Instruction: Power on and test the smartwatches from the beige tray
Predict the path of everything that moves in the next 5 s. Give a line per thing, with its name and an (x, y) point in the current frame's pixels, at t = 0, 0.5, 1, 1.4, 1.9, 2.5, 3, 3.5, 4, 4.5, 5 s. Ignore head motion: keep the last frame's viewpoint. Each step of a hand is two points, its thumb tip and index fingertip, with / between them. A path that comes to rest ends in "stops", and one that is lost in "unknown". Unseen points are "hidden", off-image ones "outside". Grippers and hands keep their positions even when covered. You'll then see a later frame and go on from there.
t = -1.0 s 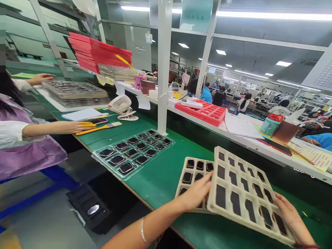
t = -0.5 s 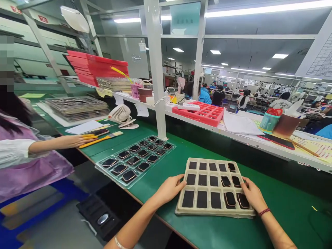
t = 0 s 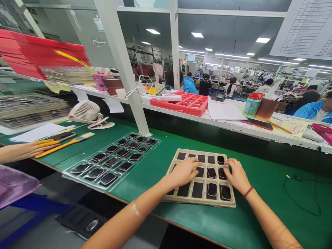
gold-rimmed smartwatch: (212, 173) (215, 175) (217, 165) (219, 167) (220, 163) (218, 165) (218, 166) (218, 166) (218, 168) (220, 166) (217, 165)
gold-rimmed smartwatch: (223, 174) (226, 176) (234, 168) (230, 169) (231, 162) (230, 164) (230, 165) (230, 166) (229, 171) (232, 168) (229, 165)
left hand: (197, 170)/(203, 166) (217, 180)/(214, 171) (220, 164)/(220, 163) (222, 170)/(224, 165) (221, 165)/(223, 161) (219, 172)/(223, 164) (221, 172)/(223, 166) (221, 169)/(222, 167) (221, 170)/(224, 168) (222, 171)/(224, 167) (216, 172)/(222, 165)
right hand: (227, 168)/(225, 165) (227, 178)/(227, 174) (228, 170)/(227, 169) (227, 175)/(224, 167) (231, 169)/(227, 163) (228, 173)/(226, 165) (228, 172)/(225, 167) (227, 172)/(224, 169) (227, 172)/(224, 170) (225, 174)/(224, 170) (225, 175)/(224, 169)

